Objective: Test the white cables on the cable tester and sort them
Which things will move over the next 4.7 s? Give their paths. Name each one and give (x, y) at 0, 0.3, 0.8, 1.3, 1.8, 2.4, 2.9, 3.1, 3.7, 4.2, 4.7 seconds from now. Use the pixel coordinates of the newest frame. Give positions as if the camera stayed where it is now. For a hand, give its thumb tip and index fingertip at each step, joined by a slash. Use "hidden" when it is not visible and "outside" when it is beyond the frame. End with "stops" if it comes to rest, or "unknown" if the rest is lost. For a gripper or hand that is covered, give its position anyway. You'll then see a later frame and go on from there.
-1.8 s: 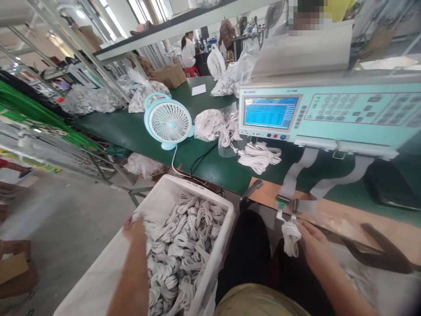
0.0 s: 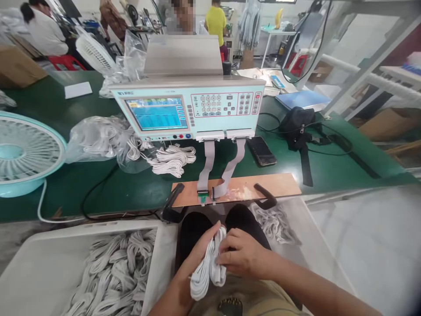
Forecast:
coiled white cable: (218, 266) (226, 267) (226, 264) (218, 243) (217, 224) (217, 225) (215, 222) stops
coiled white cable: (201, 276) (207, 287) (203, 288) (207, 270) (210, 256) (199, 254) (203, 248) (204, 248) (206, 244) (201, 247) (204, 242)
left hand: (221, 222)/(222, 234) (223, 233)/(225, 231) (218, 243)/(222, 244) unknown
right hand: (222, 267)/(215, 263) (225, 254)/(225, 256) (220, 254)/(222, 251) (218, 231)/(217, 231) (215, 211)/(216, 214) (214, 208)/(215, 212) (213, 207)/(212, 210) (214, 207)/(212, 209) (214, 207)/(210, 209) stops

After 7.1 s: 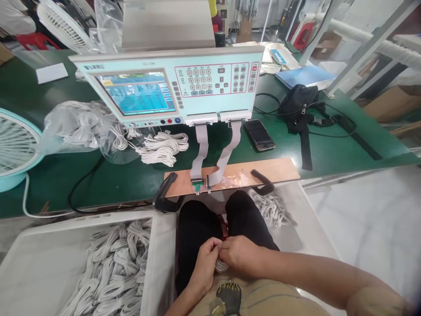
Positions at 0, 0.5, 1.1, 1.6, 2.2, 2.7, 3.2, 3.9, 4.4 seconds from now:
coiled white cable: (222, 263) (224, 270) (226, 276) (226, 266) (213, 219) (210, 213) (208, 211) stops
left hand: (224, 244)/(223, 249) (228, 251)/(226, 254) (226, 276)/(230, 251) (226, 257)/(226, 256) (207, 213)/(209, 211) (204, 205)/(206, 201) (199, 200)/(202, 207) (198, 199)/(201, 203) (198, 199)/(202, 204)
right hand: (225, 259)/(227, 260) (233, 263)/(232, 266) (231, 271)/(234, 269) (232, 255)/(231, 254) (215, 205)/(216, 209) (207, 199)/(209, 201) (207, 196)/(209, 199) stops

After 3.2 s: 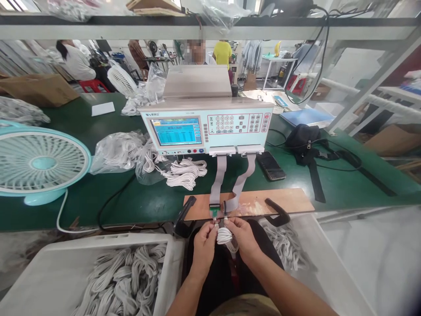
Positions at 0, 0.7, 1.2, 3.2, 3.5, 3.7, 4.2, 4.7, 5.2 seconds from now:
coiled white cable: (226, 238) (224, 238) (224, 238) (222, 240) (223, 240) (225, 237) (275, 245) hidden hidden
coiled white cable: hidden hidden hidden outside (195, 270) (207, 260) (227, 267) (249, 248) (248, 284)
coiled white cable: hidden hidden hidden outside (186, 291) (201, 273) (221, 293) (222, 283) hidden
left hand: (217, 225)/(219, 234) (216, 224)/(218, 229) (216, 224)/(219, 230) (60, 296)/(67, 284) (199, 230)/(203, 237) (216, 222)/(217, 229) (230, 238)/(232, 242) (239, 249)/(236, 241) (238, 262)/(246, 262)
right hand: (226, 221)/(225, 225) (226, 221)/(226, 226) (226, 221)/(225, 226) (223, 223)/(222, 224) (225, 221)/(225, 227) (224, 222)/(225, 229) (267, 253)/(263, 239) (251, 259)/(248, 245) (241, 256)/(239, 265)

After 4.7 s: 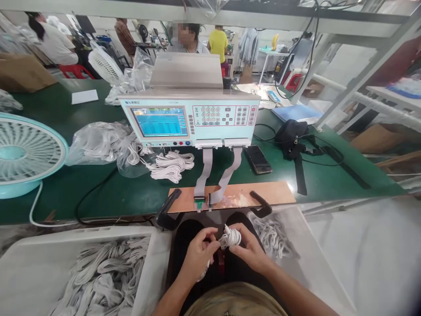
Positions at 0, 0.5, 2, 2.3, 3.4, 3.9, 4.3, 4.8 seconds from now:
coiled white cable: (231, 237) (226, 270) (212, 232) (210, 233) (209, 234) (209, 236) (262, 231) hidden
coiled white cable: (203, 270) hidden (201, 246) (197, 246) (194, 248) (200, 256) (204, 263) (218, 253)
left hand: (221, 239)/(220, 231) (218, 251)/(226, 250) (202, 216)/(203, 223) (201, 214)/(201, 224) (201, 211)/(202, 220) (204, 213)/(204, 223) (191, 222)/(195, 233) (217, 247)/(216, 238)
right hand: (232, 247)/(230, 234) (222, 245)/(221, 253) (209, 212)/(210, 217) (209, 212)/(209, 217) (207, 213)/(206, 218) (205, 218)/(209, 223) (257, 238)/(260, 234) (224, 254)/(225, 254)

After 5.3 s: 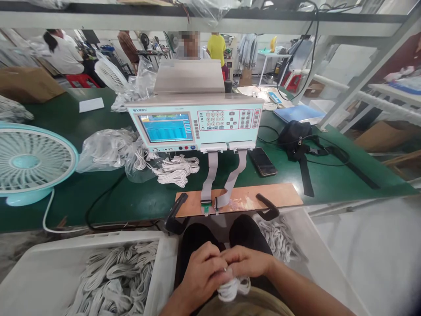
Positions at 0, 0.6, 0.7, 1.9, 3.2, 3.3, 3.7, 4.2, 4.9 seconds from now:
coiled white cable: (234, 288) (218, 235) (218, 235) (215, 235) (213, 238) (214, 239) (218, 240) (219, 243) hidden
coiled white cable: hidden hidden hidden hidden (87, 292) (150, 271) (209, 246) (213, 252) (228, 273)
coiled white cable: hidden hidden hidden hidden outside outside (189, 269) (191, 273) (201, 290)
left hand: (228, 271)/(225, 269) (212, 224)/(212, 226) (211, 224)/(213, 225) (206, 219)/(210, 228) (66, 284)/(74, 272) (127, 257)/(136, 253) (208, 218)/(207, 228) (211, 222)/(205, 234) (229, 234)/(230, 248)
right hand: (228, 275)/(223, 279) (217, 220)/(219, 227) (216, 219)/(218, 226) (214, 218)/(213, 220) (213, 216)/(215, 224) (214, 216)/(217, 225) (215, 217)/(217, 223) (214, 219)/(217, 227) (233, 272)/(223, 267)

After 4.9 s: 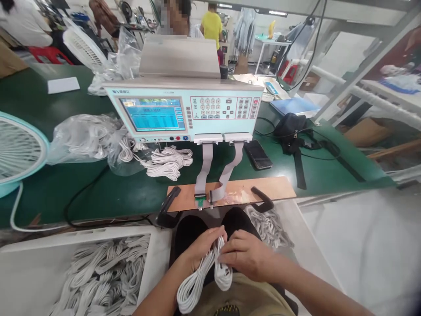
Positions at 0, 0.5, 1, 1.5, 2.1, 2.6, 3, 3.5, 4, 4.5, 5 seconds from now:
coiled white cable: (223, 268) (218, 254) (212, 227) (211, 227) (211, 227) (212, 228) (212, 232) hidden hidden hidden hidden
coiled white cable: (195, 284) (193, 283) (197, 267) (188, 263) (199, 257) (199, 243) (203, 262) (230, 265) (227, 258) (209, 253) (212, 228)
left hand: (224, 228)/(224, 242) (213, 227)/(216, 231) (205, 217)/(206, 219) (200, 215)/(201, 224) (201, 214)/(204, 222) (202, 209)/(203, 217) (205, 212)/(207, 220) (221, 216)/(225, 221) (223, 253)/(223, 252) (205, 234)/(205, 237) (206, 220)/(205, 218)
right hand: (229, 266)/(218, 263) (217, 243)/(217, 248) (211, 214)/(209, 217) (209, 211)/(209, 217) (209, 211)/(207, 217) (208, 213)/(207, 216) (209, 215)/(212, 221) (236, 250)/(237, 242) (223, 261)/(224, 246) (214, 249)/(209, 247) (210, 213)/(210, 220)

